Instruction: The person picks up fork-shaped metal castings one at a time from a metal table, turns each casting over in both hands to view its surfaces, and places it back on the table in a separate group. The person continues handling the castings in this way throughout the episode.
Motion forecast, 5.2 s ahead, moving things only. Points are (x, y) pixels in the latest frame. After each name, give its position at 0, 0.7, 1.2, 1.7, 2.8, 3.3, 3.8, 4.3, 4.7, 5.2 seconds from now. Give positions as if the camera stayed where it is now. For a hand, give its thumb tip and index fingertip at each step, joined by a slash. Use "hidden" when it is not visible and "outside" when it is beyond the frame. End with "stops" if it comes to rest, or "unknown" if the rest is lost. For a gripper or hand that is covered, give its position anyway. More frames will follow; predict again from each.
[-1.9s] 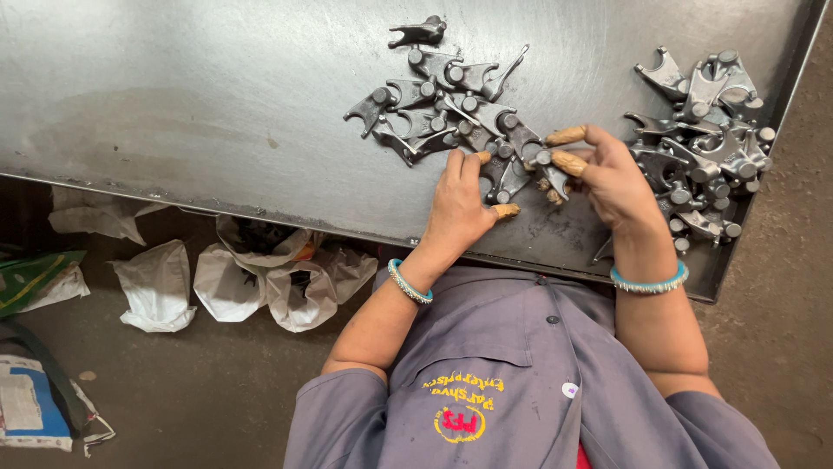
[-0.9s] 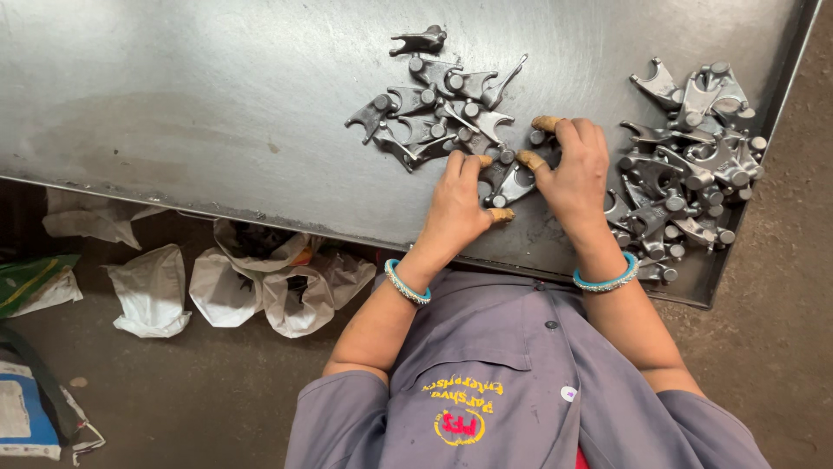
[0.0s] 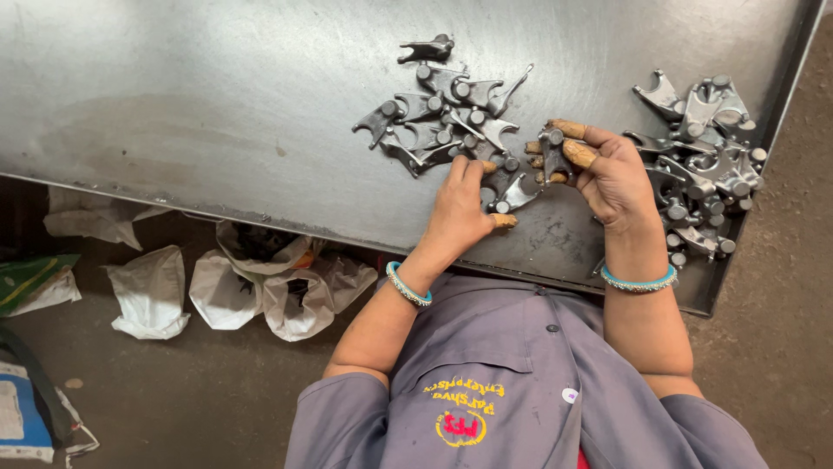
fork-shaped metal casting: (554, 154) (547, 168) (532, 145) (548, 140) (557, 162) hidden hidden hidden hidden hidden
fork-shaped metal casting: hidden hidden hidden hidden (539, 180) (544, 177) (542, 178) (544, 178) (536, 144) hidden
fork-shaped metal casting: (509, 92) (509, 92) (509, 92) (509, 92) (509, 92) (509, 92) (509, 92) (509, 92) (509, 92) (526, 99)
dark fork-shaped metal casting: (428, 50) (428, 50) (428, 50) (428, 50) (428, 50) (428, 50) (428, 50) (428, 50) (428, 50) (442, 59)
left hand: (508, 217)/(490, 169) (512, 222)/(490, 170) (512, 222)/(490, 170) (512, 224)/(491, 167) (525, 175)/(544, 121) (529, 178)/(542, 133) (518, 174)/(536, 130) (512, 185)/(530, 150) (512, 152)/(491, 99) (473, 89)/(457, 45)
right hand: (569, 145)/(553, 125) (557, 163)/(549, 140) (572, 169)/(559, 135) (577, 161)/(587, 139) (552, 167)/(558, 155) (589, 157)/(600, 142) (578, 168)/(585, 152) (558, 184)/(569, 159) (553, 130)/(566, 107) (495, 128)/(512, 106)

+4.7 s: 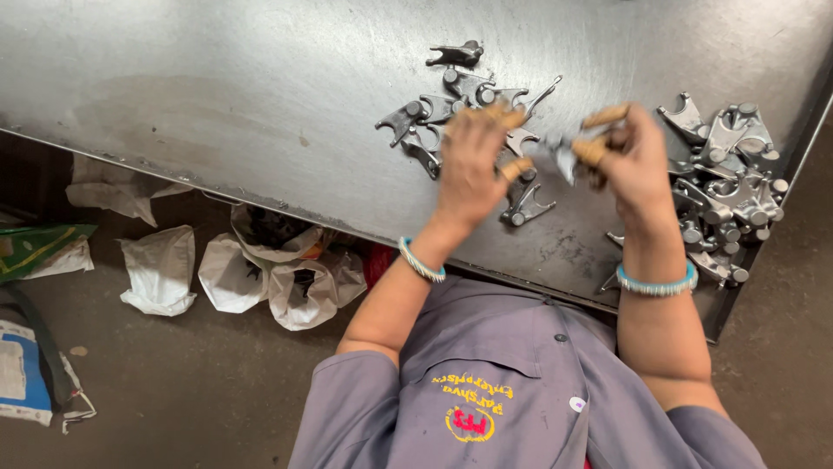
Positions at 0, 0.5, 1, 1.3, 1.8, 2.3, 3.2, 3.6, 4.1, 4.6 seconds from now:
fork-shaped metal casting: (539, 99) (551, 111) (570, 174) (576, 191) (567, 214) hidden hidden hidden hidden hidden
fork-shaped metal casting: hidden hidden (540, 155) (540, 155) (540, 155) (540, 155) (576, 205) (561, 217) (538, 207) (516, 210)
fork-shaped metal casting: (505, 98) (505, 98) (525, 118) (529, 127) (529, 127) (529, 127) (529, 127) (529, 127) (529, 127) (552, 151)
fork-shaped metal casting: (400, 121) (400, 121) (400, 121) (400, 121) (407, 120) (412, 117) (450, 130) (444, 133) stops
dark fork-shaped metal casting: (457, 55) (470, 66) hidden hidden hidden hidden hidden hidden hidden hidden
left hand: (533, 163)/(516, 108) (498, 97)/(487, 53) (509, 148)/(511, 115) (516, 167)/(519, 138) (440, 146)/(396, 100) (440, 153)/(403, 106) (474, 171)/(453, 140) (532, 199)/(541, 192) (513, 193)/(524, 195) (493, 191)/(511, 197)
right hand: (575, 144)/(590, 122) (517, 137)/(536, 117) (567, 204)/(590, 172) (604, 208)/(588, 187) (563, 223)/(563, 210) (589, 124)/(610, 91) (587, 217)/(609, 197) (584, 222)/(585, 205) (569, 204)/(556, 204) (542, 174)/(553, 157)

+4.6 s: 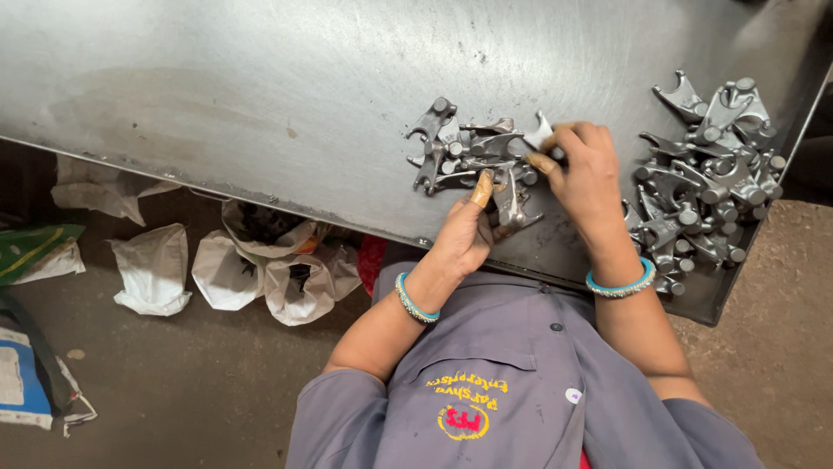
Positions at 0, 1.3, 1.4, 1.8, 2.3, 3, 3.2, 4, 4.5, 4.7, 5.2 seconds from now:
fork-shaped metal casting: (518, 224) (518, 224) (518, 224) (518, 224) (518, 224) (537, 186) (552, 189) (577, 152) hidden hidden hidden
fork-shaped metal casting: (508, 198) (476, 230) (467, 242) (468, 252) (510, 231) (472, 224) (480, 226) (522, 189) hidden hidden hidden
fork-shaped metal casting: hidden (516, 186) (523, 188) (564, 187) (570, 192) (472, 214) (480, 216) (520, 181) hidden hidden hidden
fork-shaped metal casting: (496, 145) (496, 145) (496, 145) (496, 145) (496, 145) (496, 145) (496, 145) hidden hidden hidden (538, 166)
left hand: (485, 179)/(503, 184) (482, 208)/(492, 190) (480, 220)/(494, 202) (485, 233)/(504, 216) (512, 193)/(542, 193) (451, 175)/(485, 183) (459, 177)/(501, 190) (496, 131)/(540, 146) (592, 1)/outside (512, 91)/(501, 35) (459, 206)/(427, 108)
right hand: (534, 160)/(544, 142) (541, 202)/(531, 182) (545, 206)/(541, 188) (581, 195)/(582, 190) (594, 203)/(591, 196) (527, 203)/(561, 189) (552, 200)/(570, 187) (596, 155)/(582, 133) (591, 63)/(608, 20) (532, 145)/(503, 111) (547, 191)/(556, 153)

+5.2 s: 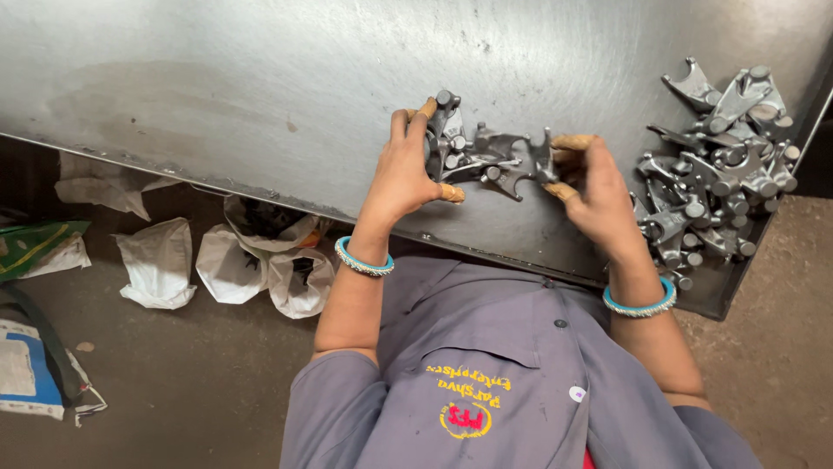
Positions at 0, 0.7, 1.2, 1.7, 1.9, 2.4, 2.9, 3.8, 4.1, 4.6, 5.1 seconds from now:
fork-shaped metal casting: (441, 112) (518, 133) stops
fork-shaped metal casting: (543, 159) (579, 206) (571, 202) (498, 227) (491, 211) (496, 209) (508, 210) (491, 221) (470, 199) (479, 203) hidden
fork-shaped metal casting: hidden hidden hidden hidden (580, 199) (580, 209) (563, 221) (496, 228) (475, 216) (484, 219) (509, 237)
fork-shaped metal casting: hidden hidden hidden (545, 194) (545, 194) (545, 194) (547, 194) (551, 194) (552, 197) (577, 210) (568, 218)
left hand: (462, 200)/(430, 100) (531, 219)/(518, 137) (528, 207)/(512, 172) (505, 198)/(522, 200) (518, 220)/(510, 194) (527, 218)/(508, 186) (531, 217)/(527, 189) (492, 189)/(521, 188) (483, 186)/(491, 166) (492, 194)/(496, 172) (524, 214)/(537, 189)
right hand: (552, 184)/(561, 145) (601, 225)/(603, 214) (611, 210)/(583, 203) (555, 224)/(577, 194) (556, 214)/(586, 181) (595, 223)/(610, 194) (594, 223)/(594, 194) (555, 219)/(556, 195) (521, 231)/(538, 204) (576, 241)/(601, 223) (580, 252)/(593, 212)

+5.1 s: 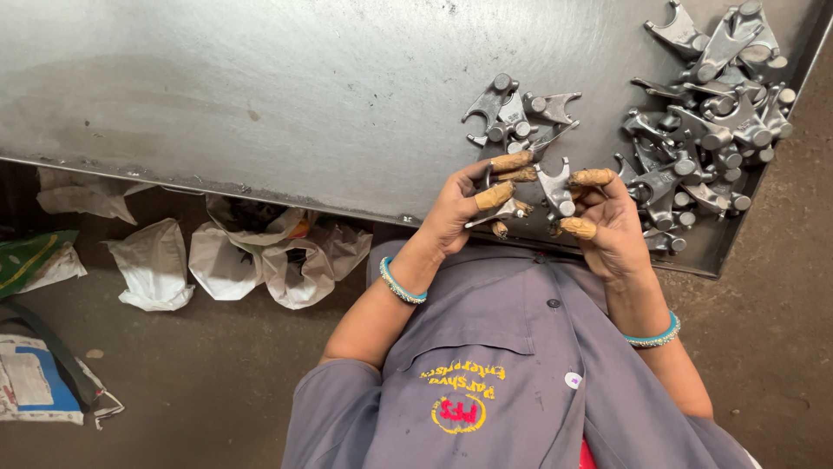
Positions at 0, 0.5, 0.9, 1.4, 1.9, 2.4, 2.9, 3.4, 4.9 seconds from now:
fork-shaped metal casting: (495, 214) (495, 213) (498, 215) (498, 219) (469, 205) (466, 201) (470, 204) (487, 212) (481, 221)
fork-shaped metal casting: (556, 188) (553, 190) (558, 191) (549, 194) (476, 169) (469, 166) (477, 170) (478, 194) (485, 198)
fork-shaped metal casting: (547, 138) (547, 138) (547, 138) (547, 138) (544, 144) (551, 167) (556, 169) (503, 174) (496, 185)
fork-shaped metal casting: (554, 107) (554, 107) (554, 107) (554, 107) (554, 107) (554, 107) (554, 107) (554, 107) (561, 180)
left hand: (508, 188)/(520, 160) (508, 192)/(520, 164) (514, 195)/(533, 164) (509, 192)/(524, 172) (463, 166)/(489, 157) (453, 158)/(476, 150) (462, 169)/(474, 160) (477, 184)/(509, 160) (482, 185)/(512, 172)
right hand: (570, 223)/(581, 180) (563, 224)/(585, 178) (583, 198)/(571, 188) (571, 198)/(560, 189) (524, 175)/(547, 137) (553, 197)/(580, 174) (594, 178)/(569, 166) (533, 217)/(533, 191) (587, 175)/(571, 152)

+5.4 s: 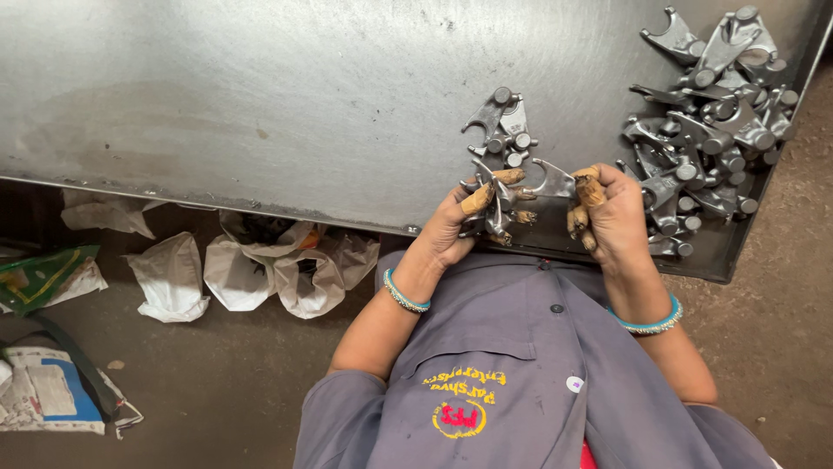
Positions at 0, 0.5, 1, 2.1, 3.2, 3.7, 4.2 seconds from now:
fork-shaped metal casting: (482, 225) (471, 226) (468, 226) (410, 193) (434, 102) hidden hidden
fork-shaped metal casting: (484, 203) (474, 200) (470, 195) (400, 167) (429, 74) hidden hidden
fork-shaped metal casting: (496, 190) (484, 202) (486, 213) (418, 179) (445, 88) hidden hidden
fork-shaped metal casting: (554, 181) (505, 214) (495, 220) (429, 185) (448, 104) hidden hidden
fork-shaped metal casting: (514, 122) (514, 122) (514, 122) (514, 122) (514, 122) (514, 122) (523, 161)
left hand: (486, 190)/(512, 175) (454, 183)/(498, 181) (451, 185)/(487, 183) (378, 176)/(419, 148) (407, 46)/(449, 32) unknown
right hand: (582, 176)/(576, 189) (536, 163)/(525, 129) (542, 187)/(558, 170) (459, 261)/(432, 247) (541, 98)/(554, 90) (559, 48)/(571, 13) (533, 191)/(544, 173)

